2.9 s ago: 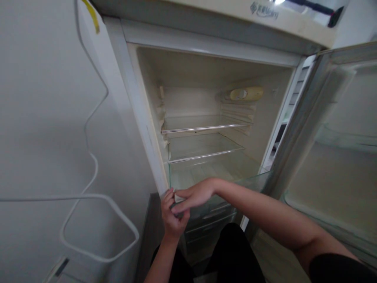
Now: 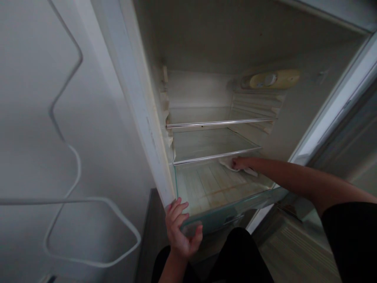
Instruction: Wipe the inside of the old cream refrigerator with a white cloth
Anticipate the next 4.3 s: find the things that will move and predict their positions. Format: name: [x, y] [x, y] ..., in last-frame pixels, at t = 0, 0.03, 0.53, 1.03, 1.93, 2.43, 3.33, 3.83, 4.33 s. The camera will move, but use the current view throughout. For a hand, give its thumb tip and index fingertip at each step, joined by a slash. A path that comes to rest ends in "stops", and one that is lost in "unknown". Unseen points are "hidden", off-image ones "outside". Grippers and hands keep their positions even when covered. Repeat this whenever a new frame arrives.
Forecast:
white cloth: [237, 167] [236, 167] [190, 196] [248, 179] [187, 171] [190, 178] [202, 210] [196, 229] [200, 217]
clear green-tinted crisper drawer: [223, 191] [223, 191] [221, 193] [220, 191] [220, 194] [219, 193] [231, 184] [233, 189] [231, 186]
left hand: [197, 224]/[189, 218] [197, 224]/[189, 218] [196, 222]/[189, 216] [198, 222]/[189, 217] [196, 222]/[188, 216] [195, 223]/[188, 217] [195, 223]/[178, 204] [177, 241]/[176, 217] [196, 253]/[189, 229]
right hand: [232, 168]/[233, 166] [231, 170]/[231, 167] [195, 205]/[194, 201] [257, 197]/[260, 195] [185, 177]/[179, 171] unknown

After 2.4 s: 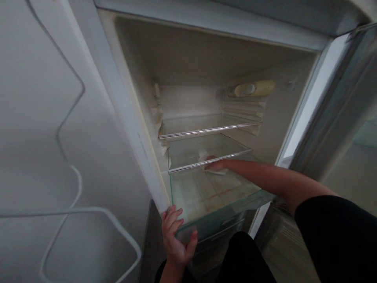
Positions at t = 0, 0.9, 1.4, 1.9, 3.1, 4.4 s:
white cloth: [185, 184] [193, 213] [194, 235] [197, 222] [230, 198] [235, 188]
clear green-tinted crisper drawer: [213, 197] [224, 187] [225, 191] [223, 189] [222, 187] [211, 166]
left hand: [192, 229]/[183, 223] [191, 228]/[174, 211] [173, 247]/[172, 223] [192, 258]/[184, 233] [225, 258]/[224, 247] [215, 205]/[203, 188]

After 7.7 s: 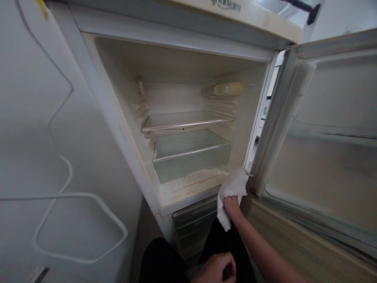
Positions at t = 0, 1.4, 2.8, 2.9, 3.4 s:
white cloth: [232, 193] [217, 177] [194, 187] [199, 184] [228, 177]
left hand: outside/[235, 278] [170, 202]/[150, 193] [169, 206]/[154, 197] stops
right hand: [220, 194]/[213, 189] [210, 181]/[217, 172] [184, 192]/[184, 183] [191, 188]/[192, 179] [222, 176]/[223, 171]

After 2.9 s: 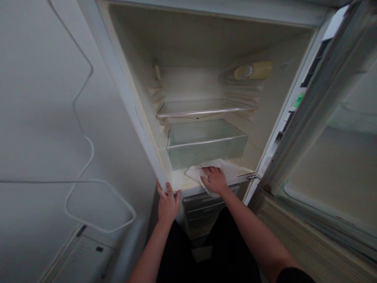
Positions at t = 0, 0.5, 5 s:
white cloth: [210, 175] [240, 171] [240, 171]
right hand: [202, 177]/[203, 169] [234, 169]/[236, 163] [235, 169]/[236, 164]

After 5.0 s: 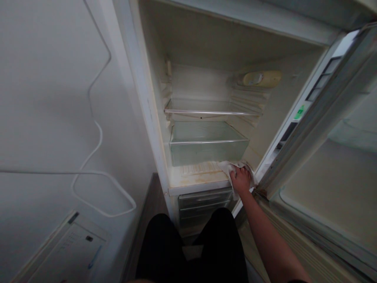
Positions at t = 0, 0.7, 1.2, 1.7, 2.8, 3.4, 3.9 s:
white cloth: [238, 174] [238, 173] [239, 173] [238, 172] [193, 176] [222, 171] [223, 172]
right hand: [233, 171]/[235, 167] [233, 172]/[235, 168] [233, 172]/[235, 168] [233, 172]/[235, 168] [181, 191]/[184, 171] [219, 187]/[219, 163] [219, 190]/[214, 162]

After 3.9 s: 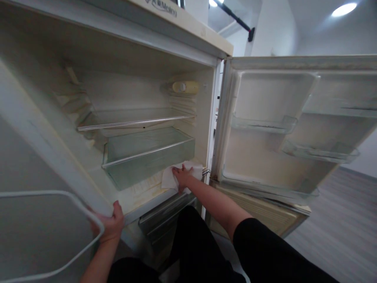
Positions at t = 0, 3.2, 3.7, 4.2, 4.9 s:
white cloth: [181, 175] hidden hidden [269, 114] [254, 137]
cream refrigerator door with clear racks: [286, 132] [286, 132] [286, 132] [286, 134] [296, 140]

